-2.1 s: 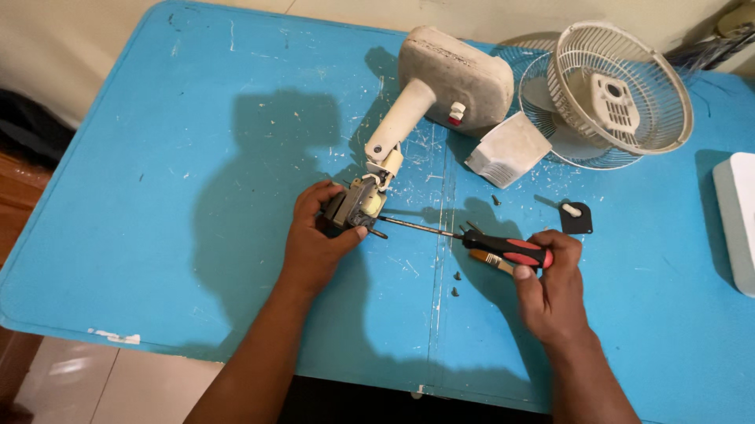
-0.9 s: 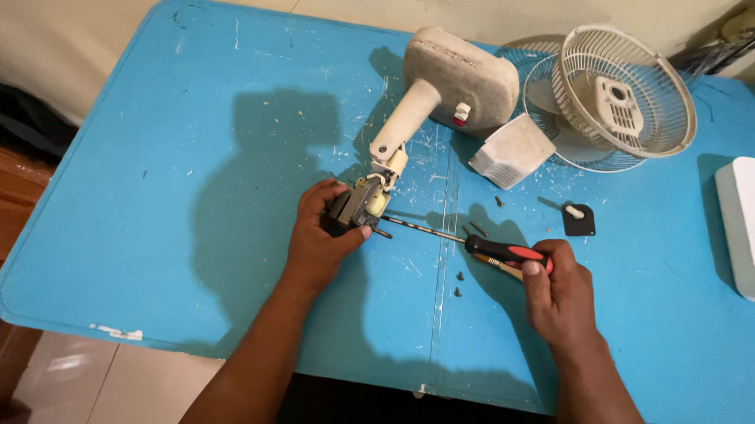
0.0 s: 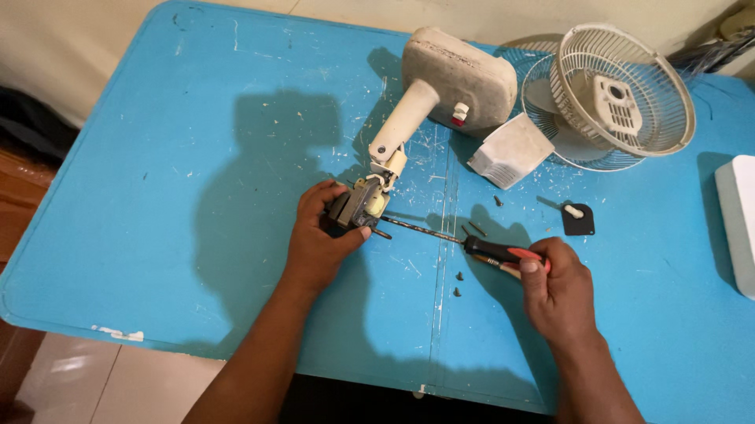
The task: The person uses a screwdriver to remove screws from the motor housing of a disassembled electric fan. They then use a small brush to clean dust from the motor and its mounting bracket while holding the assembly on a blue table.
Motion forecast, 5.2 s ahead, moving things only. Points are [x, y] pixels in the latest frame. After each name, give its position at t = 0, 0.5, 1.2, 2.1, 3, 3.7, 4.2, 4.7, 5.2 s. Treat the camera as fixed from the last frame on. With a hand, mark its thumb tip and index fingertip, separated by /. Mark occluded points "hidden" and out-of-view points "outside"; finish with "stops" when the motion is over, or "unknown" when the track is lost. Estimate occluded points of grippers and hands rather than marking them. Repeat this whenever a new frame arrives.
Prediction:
right hand: [523, 254]/[528, 257] [526, 263]/[536, 254] [534, 257]/[538, 244] [527, 262]/[538, 246] [525, 259]/[532, 249] [523, 263]/[534, 247] [521, 250]/[519, 252] [523, 254]/[523, 249] [515, 256]/[520, 244]

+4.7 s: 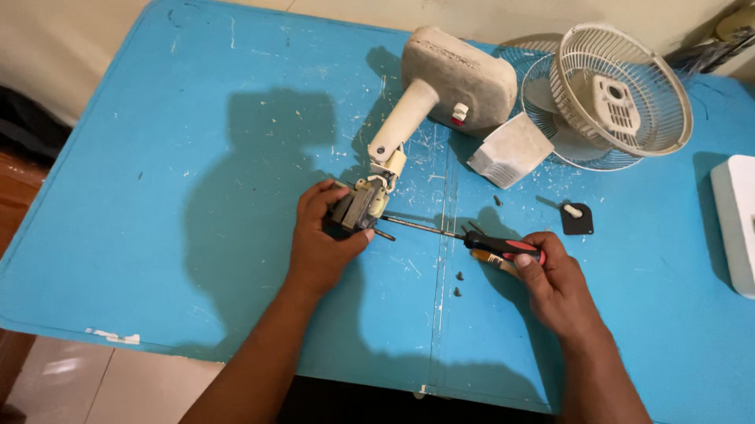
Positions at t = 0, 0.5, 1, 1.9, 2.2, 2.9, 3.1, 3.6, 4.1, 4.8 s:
red and black screwdriver: [483, 241] [480, 238] [478, 242] [478, 243] [479, 242] [506, 222] [505, 224] [494, 222] stops
small wooden-handled brush: [505, 265] [505, 265] [505, 265] [505, 265] [505, 265] [505, 265] [505, 265] [505, 265] [512, 267] [473, 276]
fan stand with exposed motor: [383, 161] [381, 161] [381, 159] [381, 160] [381, 162] [388, 166] [400, 169] [410, 172] [419, 169] [417, 171]
left hand: [368, 232]/[344, 191] [367, 233]/[342, 189] [366, 232]/[344, 189] [366, 233]/[342, 191] [366, 234]/[343, 192] [376, 239]/[352, 197] [394, 247]/[369, 205] [413, 252]/[380, 206] [395, 254]/[373, 196] [371, 241]/[378, 196]
right hand: [520, 253]/[521, 248] [513, 256]/[518, 243] [512, 249]/[512, 255] [513, 249]/[514, 251] [516, 256]/[519, 247] [545, 238]/[545, 237] [535, 236]/[543, 232] [518, 251]/[538, 227] [536, 287]/[538, 273] [489, 304]/[492, 291]

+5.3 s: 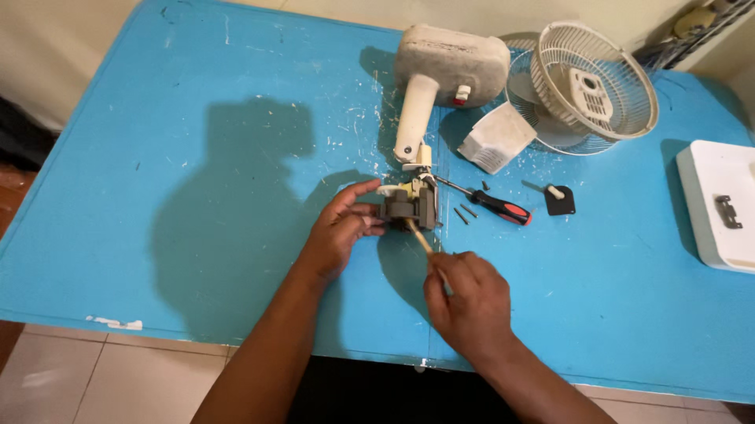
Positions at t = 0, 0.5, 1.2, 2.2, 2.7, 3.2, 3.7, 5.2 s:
small wooden-handled brush: [425, 244] [409, 262] [431, 250] [440, 170] [445, 169] [442, 167] [440, 164] [401, 196]
right hand: [433, 270]/[431, 258] [410, 283]/[412, 270] [441, 278]/[436, 266] [434, 150]/[442, 157] [439, 149]/[443, 153] [440, 152]/[445, 159] [439, 148]/[444, 156] [391, 190]/[399, 195]

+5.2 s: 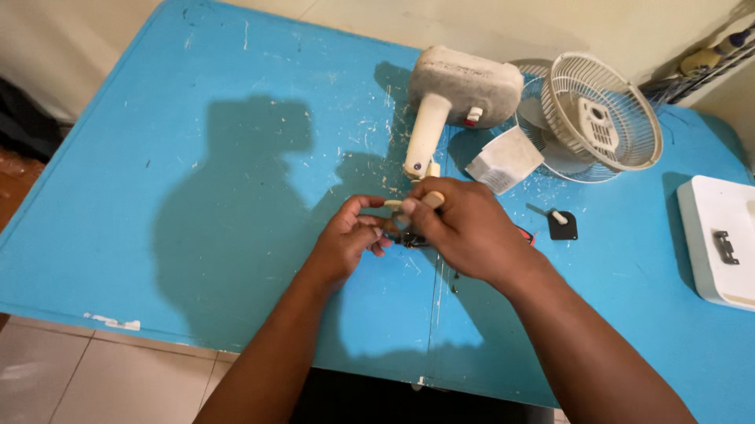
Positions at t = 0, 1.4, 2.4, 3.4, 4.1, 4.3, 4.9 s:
small wooden-handled brush: [413, 211] [517, 234] hidden hidden hidden hidden hidden
fan stand with exposed motor: [420, 167] [432, 171] [423, 168] [427, 132] [408, 135] [406, 138] [400, 157]
left hand: [376, 231]/[384, 204] [427, 256]/[427, 198] [414, 254]/[411, 216] [437, 203]/[428, 151] [490, 54]/[451, 45] [478, 45]/[447, 52] [456, 54]/[418, 84]
right hand: [408, 205]/[414, 210] [527, 248]/[532, 239] [454, 197]/[451, 175] [418, 131]/[411, 82] [379, 119]/[388, 94] [377, 130]/[386, 116] [369, 158]/[379, 143]

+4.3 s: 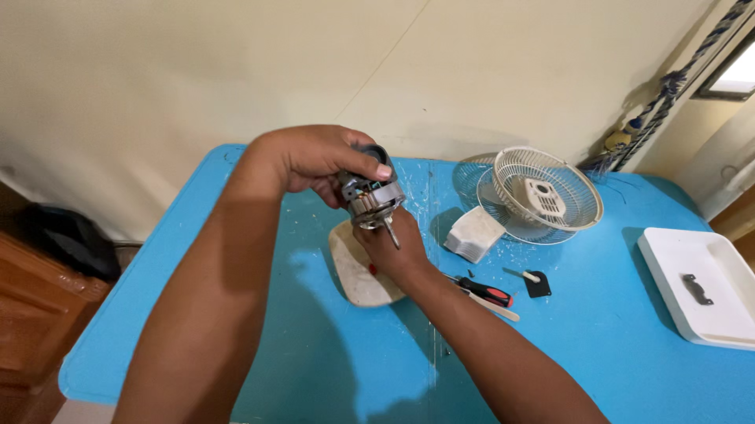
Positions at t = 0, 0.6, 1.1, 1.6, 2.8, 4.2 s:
fan stand with exposed motor: [370, 224] [374, 237] [371, 244] [371, 246] [378, 242] [365, 234]
left hand: [388, 173]/[384, 175] [385, 176]/[375, 192] [376, 185]/[360, 208] [363, 205]/[350, 220] [391, 233]/[393, 180] [331, 173]/[339, 166]
right hand: [356, 222]/[361, 213] [357, 242]/[364, 231] [376, 254]/[398, 210] [386, 240]/[387, 206] [365, 253]/[379, 235] [366, 259]/[370, 240]

